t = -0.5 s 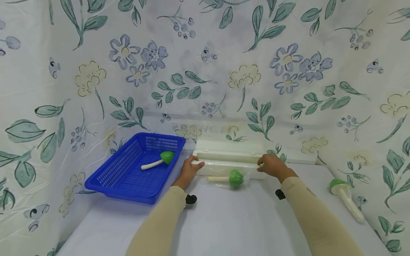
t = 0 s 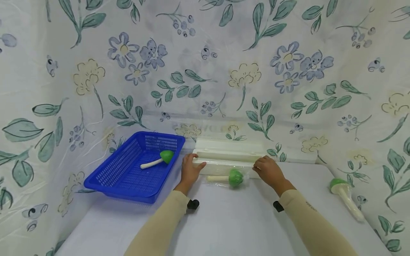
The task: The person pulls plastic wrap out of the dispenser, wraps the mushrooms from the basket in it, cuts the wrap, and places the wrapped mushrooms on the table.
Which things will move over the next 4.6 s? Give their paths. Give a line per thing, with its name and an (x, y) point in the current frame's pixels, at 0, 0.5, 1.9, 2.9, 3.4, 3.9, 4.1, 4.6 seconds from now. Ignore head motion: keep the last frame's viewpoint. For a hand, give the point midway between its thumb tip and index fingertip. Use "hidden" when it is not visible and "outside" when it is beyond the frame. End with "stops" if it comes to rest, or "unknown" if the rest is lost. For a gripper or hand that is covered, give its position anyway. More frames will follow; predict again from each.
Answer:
green-capped toy mushroom in clear film: (229, 178) (229, 178) (224, 187) (228, 187) (228, 188) (228, 189) (232, 188) (243, 184)
left hand: (192, 159) (196, 166) (204, 184) (206, 182) (211, 193) (207, 186) (209, 184) (221, 182)
right hand: (242, 168) (236, 173) (220, 180) (220, 180) (219, 181) (221, 181) (224, 180) (241, 171)

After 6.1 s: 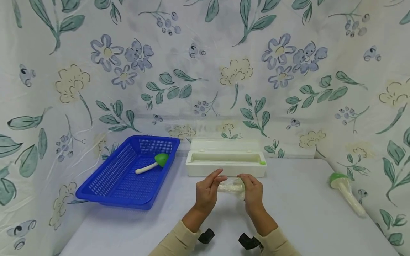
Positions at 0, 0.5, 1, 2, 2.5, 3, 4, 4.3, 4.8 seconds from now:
green-capped toy mushroom in clear film: (232, 188) (241, 182) (241, 172) (249, 175) (276, 177) (302, 182) (320, 188) (322, 186) (324, 188)
left hand: (212, 173) (214, 183) (211, 181) (217, 191) (199, 180) (194, 177) stops
right hand: (229, 175) (241, 169) (251, 162) (239, 177) (266, 180) (293, 186) (314, 192) (316, 191) (319, 192)

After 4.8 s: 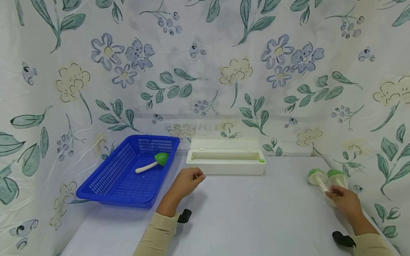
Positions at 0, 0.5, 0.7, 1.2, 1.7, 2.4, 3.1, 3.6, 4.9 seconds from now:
sheet of clear plastic wrap: hidden hidden hidden hidden (226, 160) (225, 156) (226, 150) (226, 144) (226, 131)
left hand: (195, 177) (194, 175) (194, 171) (190, 161) (191, 162) (192, 157) (189, 146) (188, 139) (183, 115)
right hand: (316, 189) (312, 175) (295, 168) (254, 163) (239, 161) (238, 155) (241, 148) (242, 138) (248, 113)

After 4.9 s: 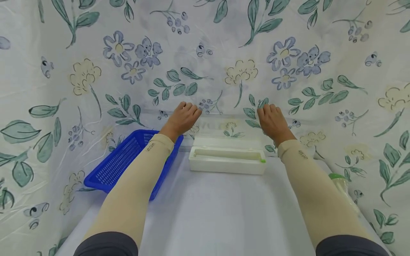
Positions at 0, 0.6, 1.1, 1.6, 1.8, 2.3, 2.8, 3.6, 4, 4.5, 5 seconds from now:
sheet of clear plastic wrap: (229, 130) (230, 127) (229, 122) (230, 121) (231, 124) (230, 133) (228, 160) (227, 203) (226, 206) (228, 207) (227, 203)
left hand: (188, 113) (186, 106) (181, 98) (184, 96) (184, 99) (177, 119) (173, 154) (173, 234) (177, 242) (178, 248) (179, 228)
right hand: (251, 113) (254, 107) (255, 98) (261, 97) (263, 100) (267, 123) (268, 167) (251, 247) (249, 252) (248, 254) (250, 229)

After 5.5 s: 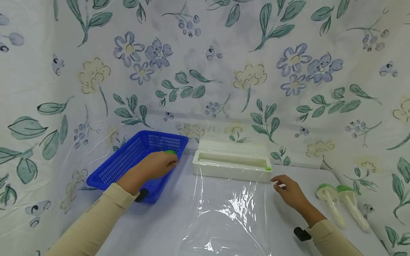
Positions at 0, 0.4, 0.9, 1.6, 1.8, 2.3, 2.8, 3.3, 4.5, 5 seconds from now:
green-capped toy mushroom: (169, 153) (169, 153) (164, 159) (165, 159) (165, 159) (161, 151) (165, 151) (185, 159) (224, 199) (229, 209)
left hand: (167, 166) (158, 155) (151, 157) (151, 162) (150, 162) (147, 153) (150, 151) (170, 160) (206, 196) (211, 205)
right hand: (261, 182) (259, 168) (256, 164) stops

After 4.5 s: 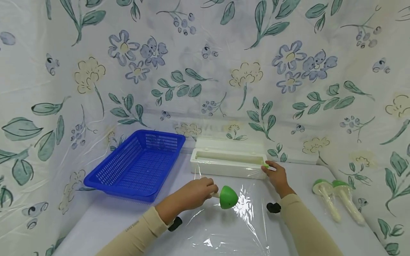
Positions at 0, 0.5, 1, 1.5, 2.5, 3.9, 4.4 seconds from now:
green-capped toy mushroom: (220, 196) (226, 206) (233, 219) (231, 218) stops
sheet of clear plastic wrap: (228, 210) (228, 210) (228, 210) (228, 210) (228, 207) (228, 201) (227, 196)
left hand: (203, 194) (208, 202) (215, 214) (211, 215) (180, 245) (176, 230) (180, 210)
right hand: (252, 164) (253, 164) (253, 164) (254, 164) (249, 252) (253, 230) (252, 216)

